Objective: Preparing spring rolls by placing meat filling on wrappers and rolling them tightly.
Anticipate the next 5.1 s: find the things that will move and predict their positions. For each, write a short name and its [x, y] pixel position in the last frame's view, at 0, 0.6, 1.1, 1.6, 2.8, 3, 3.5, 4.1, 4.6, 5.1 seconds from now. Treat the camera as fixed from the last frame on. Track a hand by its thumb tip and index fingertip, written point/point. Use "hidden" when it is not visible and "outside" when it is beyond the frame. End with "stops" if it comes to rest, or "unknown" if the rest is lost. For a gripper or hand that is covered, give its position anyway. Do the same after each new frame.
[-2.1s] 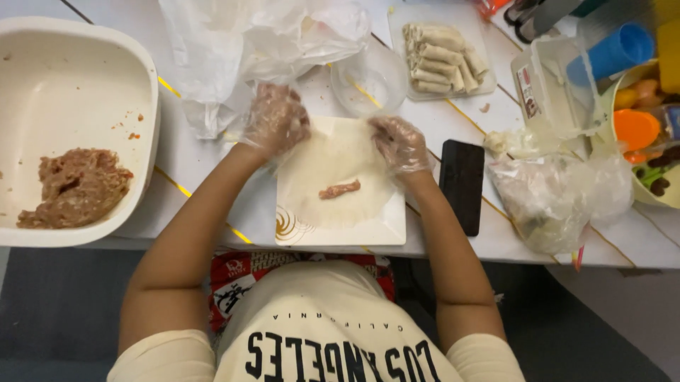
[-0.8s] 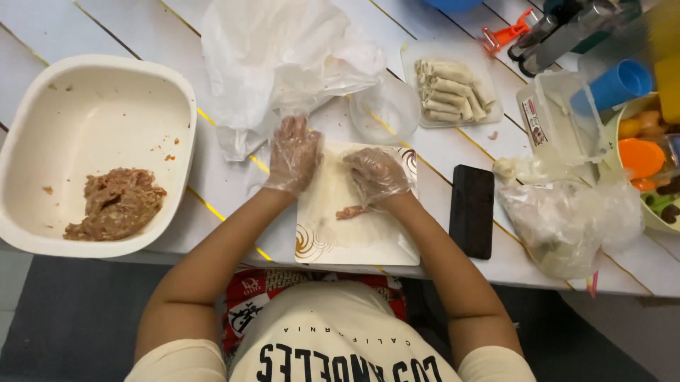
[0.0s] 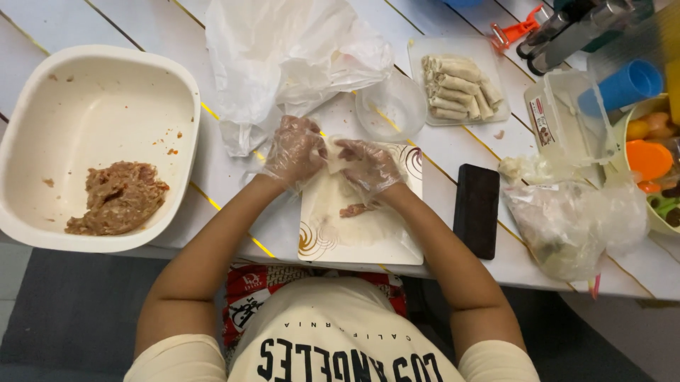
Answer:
small log of pink meat filling: [358, 209] [358, 209] [358, 209] [352, 211] [362, 208] [358, 212] [365, 210] [367, 213] [362, 211] [365, 222]
left hand: [321, 155]/[322, 154] [318, 150]/[314, 139] [336, 261]/[324, 255] [344, 226]/[341, 221] [351, 213]/[356, 212] [343, 224]/[354, 218] [353, 225]/[360, 218] [363, 217]/[361, 206] [361, 218]/[362, 215] [311, 218]/[305, 203]
right hand: [343, 173]/[337, 140] [358, 145]/[350, 132] [394, 220]/[393, 204] [372, 225]/[365, 209] [374, 220]/[372, 211] [370, 219]/[367, 205] [373, 220]/[370, 212] [379, 220]/[380, 208] [371, 219]/[368, 207] [377, 220]/[376, 204]

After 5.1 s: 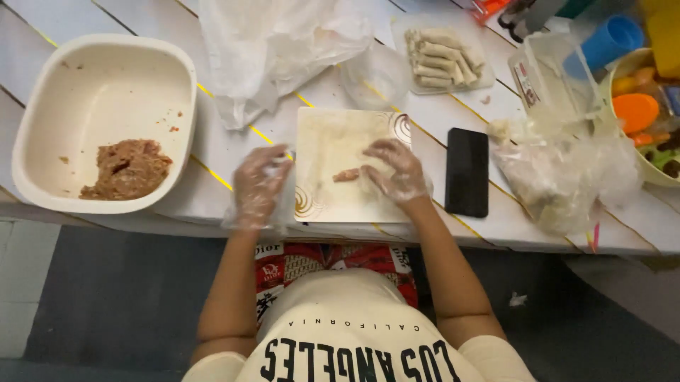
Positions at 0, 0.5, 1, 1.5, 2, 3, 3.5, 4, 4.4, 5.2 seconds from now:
left hand: [295, 164]/[289, 149] [282, 169]/[280, 160] [288, 162]/[289, 154] [288, 147]/[298, 145] [312, 160]/[324, 153] [326, 150]/[337, 141] [315, 168]/[324, 161] [317, 158]/[317, 145] [324, 175]/[327, 171] [318, 149]/[321, 136]
right hand: [361, 168]/[358, 152] [306, 179]/[307, 176] [310, 184]/[309, 178] [351, 165]/[350, 161] [349, 177]/[345, 161] [361, 86]/[365, 79] [337, 162]/[331, 136] [363, 155]/[363, 135] [367, 88]/[365, 85] [335, 167]/[331, 140]

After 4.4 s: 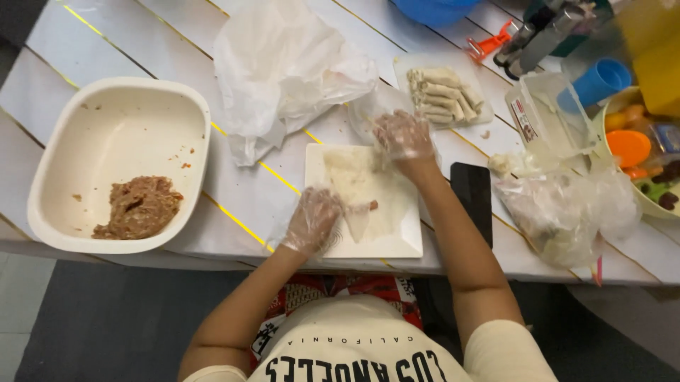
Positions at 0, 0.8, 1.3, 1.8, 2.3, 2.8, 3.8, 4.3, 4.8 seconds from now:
left hand: [335, 217]/[337, 213] [329, 193]/[332, 180] [331, 215]/[331, 204] [337, 218]/[337, 216] [328, 187]/[328, 187] [330, 195]/[330, 197] [402, 183]/[409, 176] [394, 177]/[393, 175] [362, 179]/[358, 180]
right hand: [377, 136]/[374, 133] [347, 213]/[343, 186] [353, 205]/[350, 195] [335, 202]/[338, 189] [360, 199]/[353, 191] [369, 205]/[369, 202] [399, 199]/[413, 192] [402, 202]/[408, 186] [374, 213]/[372, 200]

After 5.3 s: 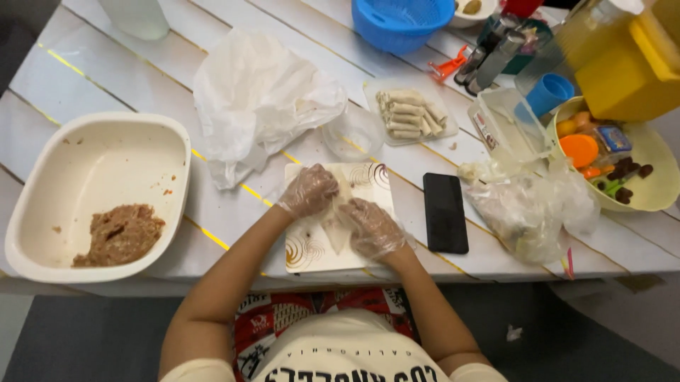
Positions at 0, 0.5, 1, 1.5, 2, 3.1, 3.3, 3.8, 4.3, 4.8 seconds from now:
left hand: [334, 191]/[335, 191] [332, 193]/[330, 191] [326, 197]/[322, 198] [335, 216]/[343, 201] [332, 198]/[342, 183] [323, 223]/[331, 205] [322, 207]/[330, 187] [322, 206]/[331, 188] [325, 236]/[340, 222] [332, 236]/[335, 232]
right hand: [354, 231]/[340, 205] [351, 220]/[338, 208] [346, 220]/[342, 216] [344, 226]/[340, 226] [343, 232]/[336, 203] [352, 214]/[339, 208] [348, 226]/[329, 178] [353, 223]/[330, 179] [380, 234]/[348, 210] [366, 230]/[344, 220]

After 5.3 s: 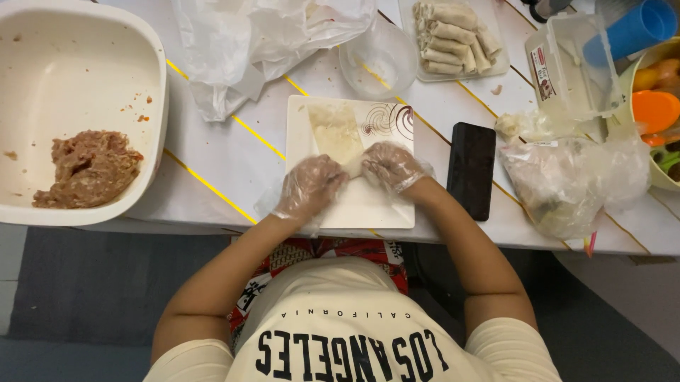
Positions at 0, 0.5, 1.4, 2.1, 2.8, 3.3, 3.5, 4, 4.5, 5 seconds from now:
thin pale spring roll wrapper: [342, 149] [341, 148] [340, 147] [338, 140] [337, 136] [336, 131] [336, 134] [341, 152] stops
left hand: [343, 179]/[339, 175] [337, 167]/[329, 167] [334, 170]/[327, 176] [337, 163]/[331, 165] [334, 149]/[324, 158] [330, 147]/[328, 149] [327, 147]/[327, 151] [332, 164]/[326, 170] [331, 160]/[325, 163] [331, 157]/[329, 158]
right hand: [372, 166]/[368, 165] [357, 166]/[364, 159] [352, 171]/[351, 163] [339, 154]/[348, 164] [344, 154]/[346, 151] [342, 150]/[341, 143] [344, 152]/[340, 151] [350, 172]/[351, 168] [348, 165]/[348, 160] [344, 156]/[341, 146]

